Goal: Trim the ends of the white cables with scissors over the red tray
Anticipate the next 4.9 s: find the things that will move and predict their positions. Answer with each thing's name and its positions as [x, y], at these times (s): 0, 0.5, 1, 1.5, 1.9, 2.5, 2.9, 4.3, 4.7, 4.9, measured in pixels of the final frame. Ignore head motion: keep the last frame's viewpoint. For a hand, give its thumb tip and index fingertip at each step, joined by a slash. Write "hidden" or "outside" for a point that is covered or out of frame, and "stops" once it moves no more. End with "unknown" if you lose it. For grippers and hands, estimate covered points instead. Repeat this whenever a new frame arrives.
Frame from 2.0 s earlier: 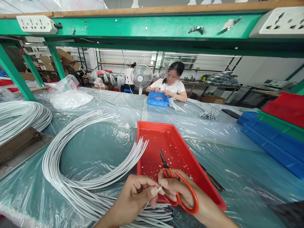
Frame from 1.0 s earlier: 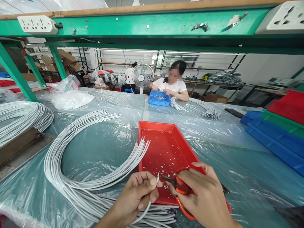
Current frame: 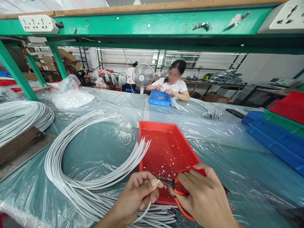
orange-handled scissors: [178, 189] [189, 192] [174, 183] [175, 184] [179, 186] [176, 190] [176, 190] [182, 194] [184, 188] [185, 187]
white cable: [150, 203] [150, 201] [151, 205] [151, 208] [148, 203] [148, 203] [148, 202] [161, 186] stops
left hand: [159, 177]/[162, 188] [159, 176]/[162, 188] [162, 185]/[166, 197] [165, 188]/[167, 200] [157, 178]/[159, 187] [158, 178]/[160, 187] [157, 177]/[160, 187] [159, 191]/[164, 188] [156, 190]/[162, 187] [158, 187]/[162, 185]
right hand: [174, 179]/[184, 193] [169, 176]/[184, 191] [159, 182]/[164, 195] [159, 182]/[165, 197] [173, 178]/[180, 185] [173, 179]/[181, 191] [172, 179]/[182, 193] [163, 188]/[168, 192] [164, 189]/[177, 201] [165, 185]/[168, 192]

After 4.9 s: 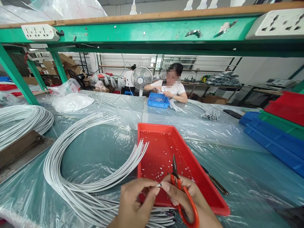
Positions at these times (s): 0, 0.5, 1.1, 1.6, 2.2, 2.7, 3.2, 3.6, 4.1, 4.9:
orange-handled scissors: [181, 187] [175, 183] [174, 189] [171, 190] [171, 189] [171, 189] [182, 191] [182, 190] [194, 189] [159, 151]
white cable: [158, 186] [159, 189] [154, 182] [154, 184] [154, 184] [154, 184] [157, 184] [161, 186] [176, 222] hidden
left hand: [155, 188]/[159, 186] [161, 191]/[164, 193] [158, 182]/[156, 190] [158, 183]/[157, 192] [157, 184]/[156, 191] [157, 185]/[157, 189] [159, 185]/[160, 190] [160, 188]/[165, 199] outside [165, 192]/[174, 193]
right hand: [161, 186]/[165, 193] [160, 180]/[166, 189] [168, 180]/[177, 187] [167, 182]/[173, 186] [168, 182]/[175, 189] [168, 182]/[176, 191] [168, 183]/[172, 188] [161, 187]/[164, 190] [176, 185]/[182, 196] [151, 145]/[151, 151]

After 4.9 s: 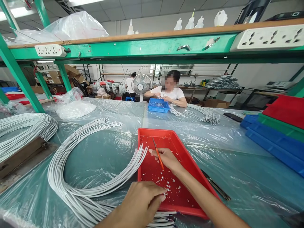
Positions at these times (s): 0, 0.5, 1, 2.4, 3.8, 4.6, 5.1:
orange-handled scissors: [159, 156] [158, 155] [182, 192] [177, 198] [178, 199] [182, 196] [181, 198]
white cable: hidden [147, 158] [161, 178] [158, 185] [159, 183] stops
left hand: [163, 195]/[172, 196] [152, 169]/[157, 162] [162, 179]/[166, 182] [163, 184]/[164, 196] [157, 189]/[163, 188] [158, 188]/[163, 187] [159, 186]/[162, 190]
right hand: [150, 150]/[151, 156] [149, 149]/[151, 155] [165, 182]/[169, 186] [167, 193]/[187, 205] [167, 193]/[188, 209] [162, 192]/[159, 184] [164, 190]/[161, 181]

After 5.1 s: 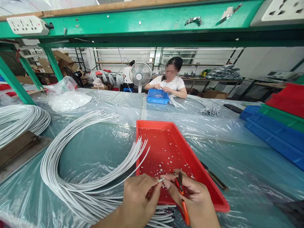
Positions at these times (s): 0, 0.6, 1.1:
right hand: [163, 185]/[160, 177] [164, 181]/[160, 179] [165, 180]/[160, 178]

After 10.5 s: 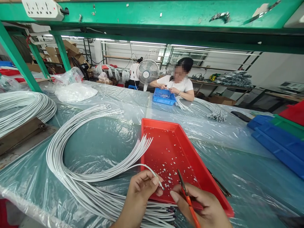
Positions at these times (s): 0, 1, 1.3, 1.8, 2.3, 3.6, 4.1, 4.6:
orange-handled scissors: [188, 199] [197, 178] [195, 176] [190, 181] [180, 183] [174, 182] [175, 183] [185, 184]
white cable: [152, 172] [169, 173] [168, 171] [168, 172] [166, 169] stops
left hand: [159, 176]/[161, 184] [172, 174]/[174, 192] [170, 171]/[177, 186] [171, 173]/[173, 188] [169, 172]/[170, 182] [163, 172]/[170, 180] [166, 170]/[171, 190] [164, 171]/[168, 177]
right hand: [171, 194]/[174, 203] [175, 176]/[171, 173] [173, 173]/[169, 171] [173, 173]/[174, 178] [172, 174]/[175, 181] [175, 174]/[172, 176] [173, 174]/[172, 178] [177, 173]/[174, 171]

